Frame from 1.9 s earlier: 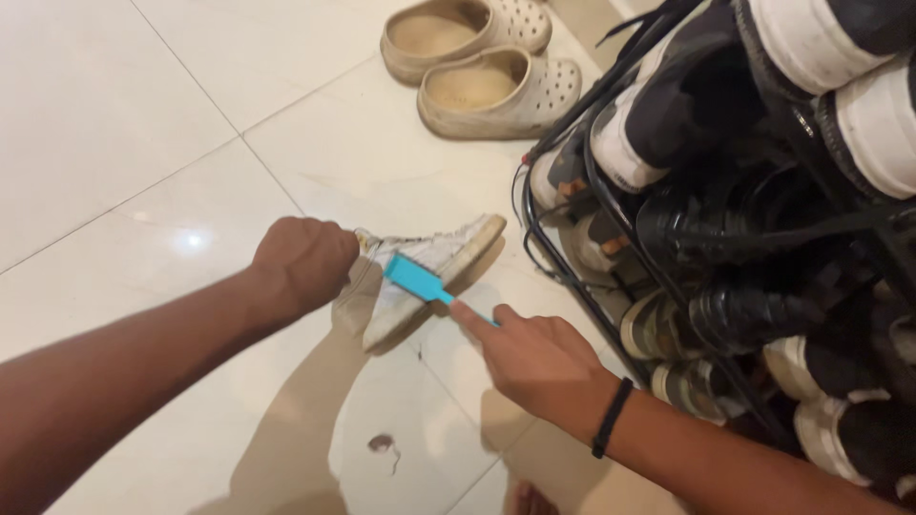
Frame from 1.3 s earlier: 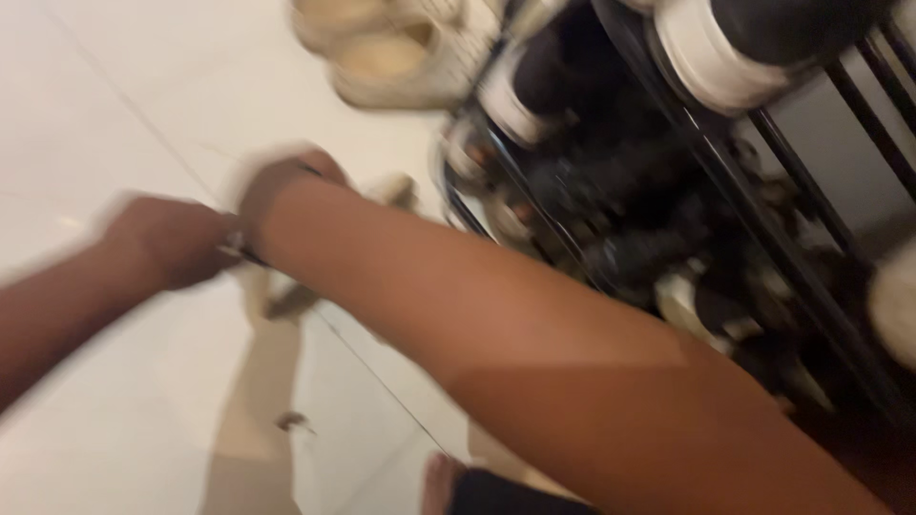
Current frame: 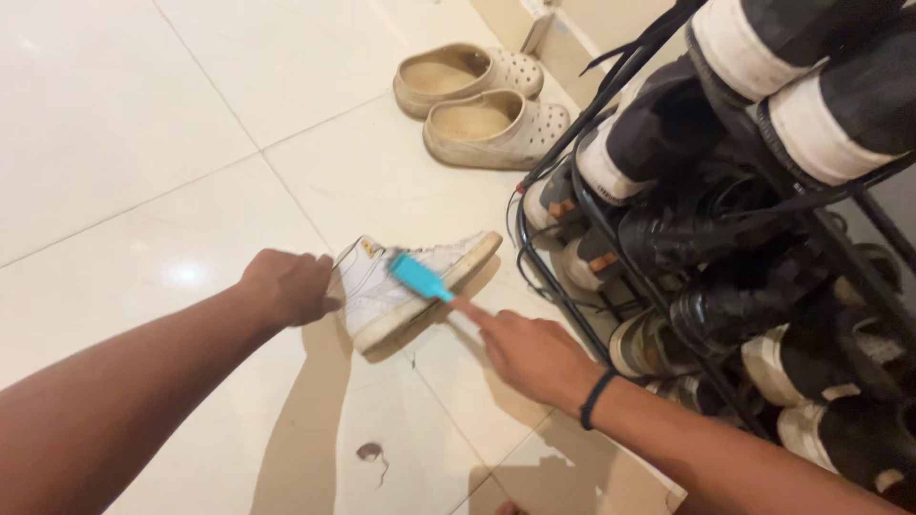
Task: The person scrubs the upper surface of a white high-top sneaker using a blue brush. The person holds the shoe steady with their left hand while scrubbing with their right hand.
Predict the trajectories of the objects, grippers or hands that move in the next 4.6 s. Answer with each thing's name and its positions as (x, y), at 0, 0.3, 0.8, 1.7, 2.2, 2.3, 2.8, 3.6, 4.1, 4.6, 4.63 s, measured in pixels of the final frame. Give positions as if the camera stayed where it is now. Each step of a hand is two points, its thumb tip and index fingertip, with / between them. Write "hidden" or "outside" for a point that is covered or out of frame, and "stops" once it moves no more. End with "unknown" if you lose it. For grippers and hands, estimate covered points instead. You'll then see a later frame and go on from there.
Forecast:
blue scrub brush: (435, 289) (426, 320) (450, 278) (424, 318) (426, 303) (442, 280) (433, 302) (430, 309) (432, 305) (452, 283) (450, 283)
left hand: (338, 307)/(316, 279) (344, 307)/(322, 278) (344, 322)/(321, 289) (316, 302)/(317, 300) (339, 299)/(321, 293) (319, 298)/(319, 295) (317, 297)/(322, 293) (318, 297)/(324, 292) (316, 298)/(319, 294) (328, 303)/(320, 293) (330, 305)/(320, 294)
right hand: (490, 339)/(461, 287) (477, 380)/(458, 329) (481, 352)/(469, 304) (462, 388)/(446, 337) (466, 366)/(454, 312) (476, 354)/(465, 303) (468, 367)/(456, 318) (464, 369)/(452, 321) (485, 382)/(471, 339) (480, 375)/(468, 331) (482, 371)/(468, 328)

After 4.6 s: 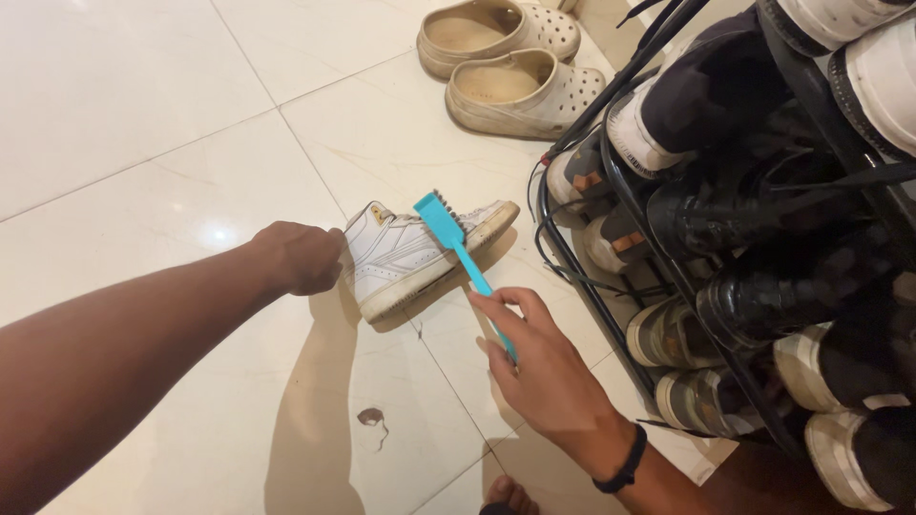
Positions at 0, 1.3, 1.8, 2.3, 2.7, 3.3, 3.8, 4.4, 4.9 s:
blue scrub brush: (461, 250) (440, 259) (478, 253) (467, 256) (459, 277) (477, 251) (462, 261) (466, 268) (449, 262)
white high-top sneaker: (417, 257) (378, 263) (418, 253) stops
left hand: (334, 266)/(324, 254) (438, 359)/(433, 346) (397, 366)/(396, 355) (392, 358)/(405, 343) (437, 391)/(422, 395) (409, 425)/(395, 406) (418, 424)/(404, 402) (414, 401)/(402, 370) (410, 415)/(393, 391)
right hand: (489, 347)/(478, 300) (480, 361)/(473, 302) (498, 347)/(502, 299) (485, 358)/(485, 303) (483, 363)/(486, 311) (498, 340)/(498, 286) (477, 349)/(481, 293) (489, 356)/(490, 304) (488, 348)/(483, 296)

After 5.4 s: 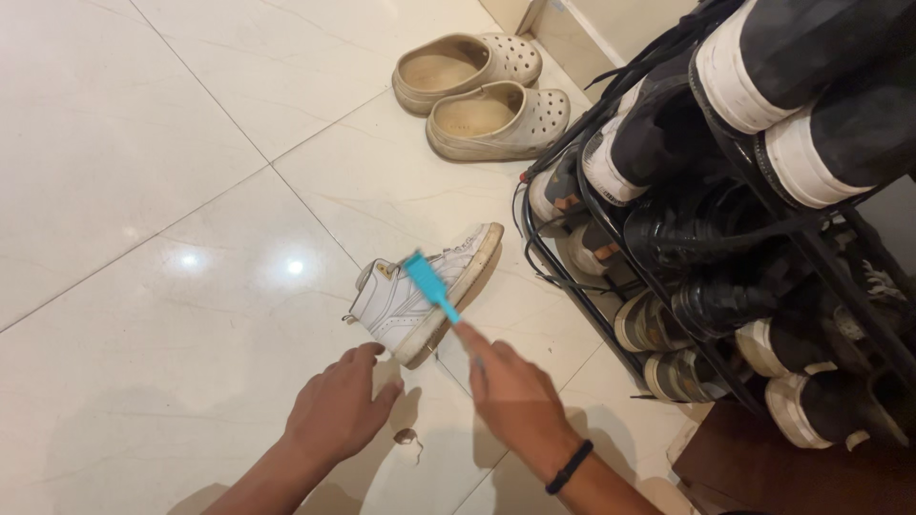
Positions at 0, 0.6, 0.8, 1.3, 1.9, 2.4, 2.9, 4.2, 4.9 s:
blue scrub brush: (438, 295) (422, 299) (453, 275) (451, 284) (430, 303) (421, 306) (438, 287) (465, 276) (430, 307)
left hand: (395, 386)/(374, 351) (388, 354)/(367, 342) (368, 331)/(346, 314) (374, 325)/(354, 308) (381, 326)/(360, 310) (388, 334)/(367, 319) (397, 345)/(375, 329) (402, 360)/(380, 340) (402, 366)/(378, 345)
right hand: (474, 365)/(461, 322) (462, 364)/(449, 318) (485, 349)/(474, 300) (482, 349)/(476, 301) (468, 366)/(457, 319) (464, 362)/(452, 319) (481, 348)/(468, 304) (495, 338)/(487, 293) (464, 366)/(455, 322)

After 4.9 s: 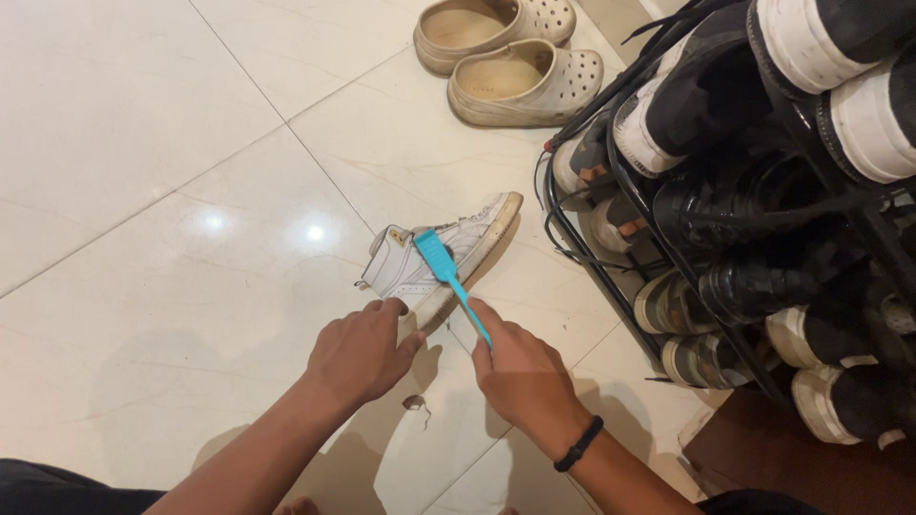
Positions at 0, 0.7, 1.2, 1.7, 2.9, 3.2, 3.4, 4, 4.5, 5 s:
blue scrub brush: (451, 279) (457, 274) (456, 264) (457, 271) (457, 267) (485, 244) (486, 244) (445, 278) (463, 267) (486, 250)
white high-top sneaker: (434, 262) (433, 260) (434, 261) (433, 260) (441, 241) stops
left hand: (419, 338)/(396, 315) (426, 339)/(405, 318) (430, 344)/(408, 324) (430, 349)/(406, 332) (427, 350)/(404, 335) (426, 350)/(405, 333) (427, 351)/(403, 336) (426, 351)/(400, 332) (427, 350)/(401, 330) (434, 347)/(410, 332)
right hand: (483, 343)/(475, 296) (487, 336)/(481, 296) (499, 313)/(480, 288) (506, 321)/(488, 293) (490, 333)/(483, 290) (520, 301)/(514, 265) (514, 309)/(510, 266) (482, 329)/(476, 293) (492, 335)/(489, 295) (510, 324)/(512, 280)

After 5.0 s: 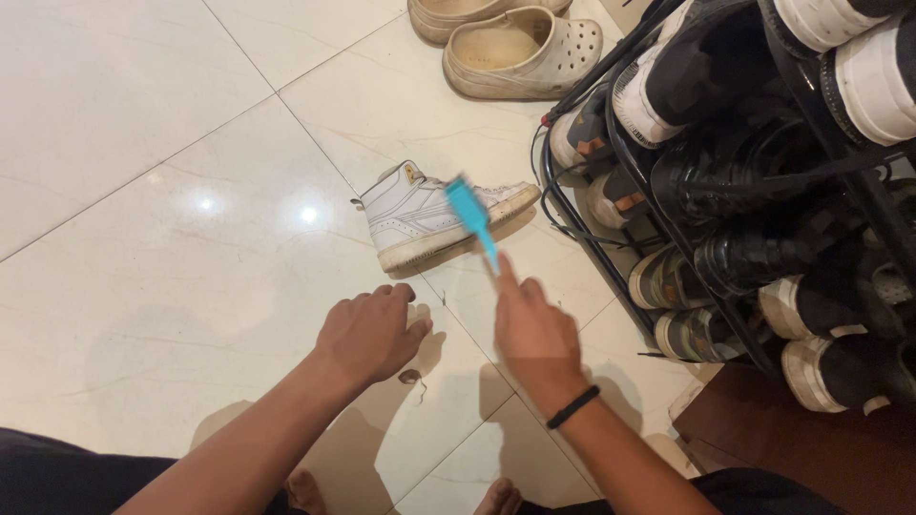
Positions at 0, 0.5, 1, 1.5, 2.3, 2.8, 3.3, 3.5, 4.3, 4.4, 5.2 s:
blue scrub brush: (479, 226) (506, 211) (494, 214) (472, 233) (491, 216) (460, 230) (459, 239) (470, 224) (446, 226) (446, 228) (466, 233)
left hand: (426, 322)/(401, 307) (431, 329)/(409, 310) (430, 333)/(408, 316) (428, 334)/(405, 315) (425, 336)/(404, 314) (429, 332)/(406, 314) (453, 343)/(434, 314) (452, 344)/(429, 329) (413, 376)/(386, 358) (417, 370)/(397, 352) (389, 302)/(392, 291)
right hand: (502, 300)/(505, 257) (524, 283)/(528, 244) (518, 282)/(522, 244) (499, 296)/(501, 263) (505, 294)/(524, 246) (484, 301)/(493, 259) (484, 310)/(482, 260) (493, 300)/(492, 252) (476, 294)/(470, 258) (476, 291)/(469, 253) (509, 277)/(498, 244)

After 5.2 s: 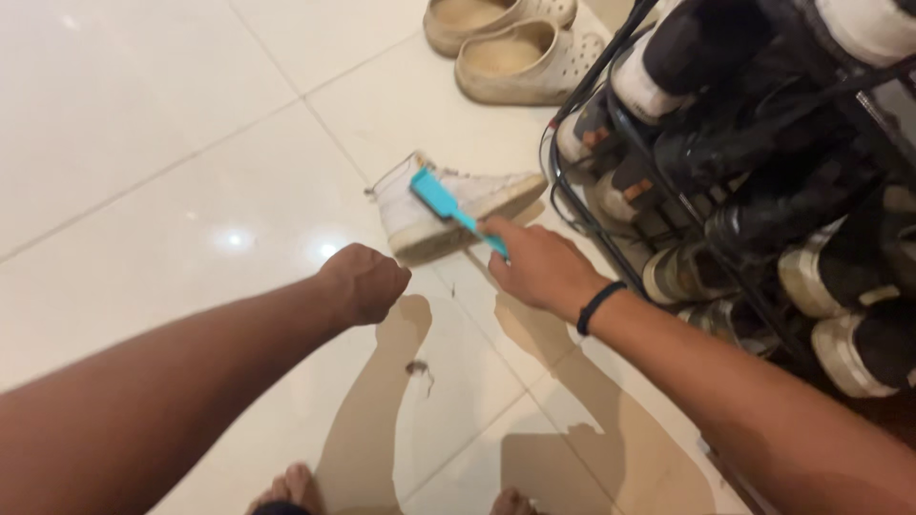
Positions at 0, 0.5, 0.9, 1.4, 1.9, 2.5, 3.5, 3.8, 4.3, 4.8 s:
blue scrub brush: (454, 212) (463, 221) (451, 209) (464, 205) (455, 209) (443, 218) (432, 225) (437, 226) (450, 224) (495, 205)
left hand: (380, 291)/(384, 282) (342, 285)/(338, 264) (345, 275)/(343, 269) (332, 271)/(333, 271) (325, 267)/(324, 266) (315, 259)/(316, 257) (320, 254)/(320, 257) stops
right hand: (496, 254)/(486, 224) (504, 274)/(492, 239) (491, 268)/(478, 229) (513, 276)/(495, 228) (498, 279)/(482, 228) (493, 277)/(476, 232) (469, 297)/(464, 249) (487, 295)/(471, 247) (490, 295)/(481, 244) (523, 288)/(521, 236)

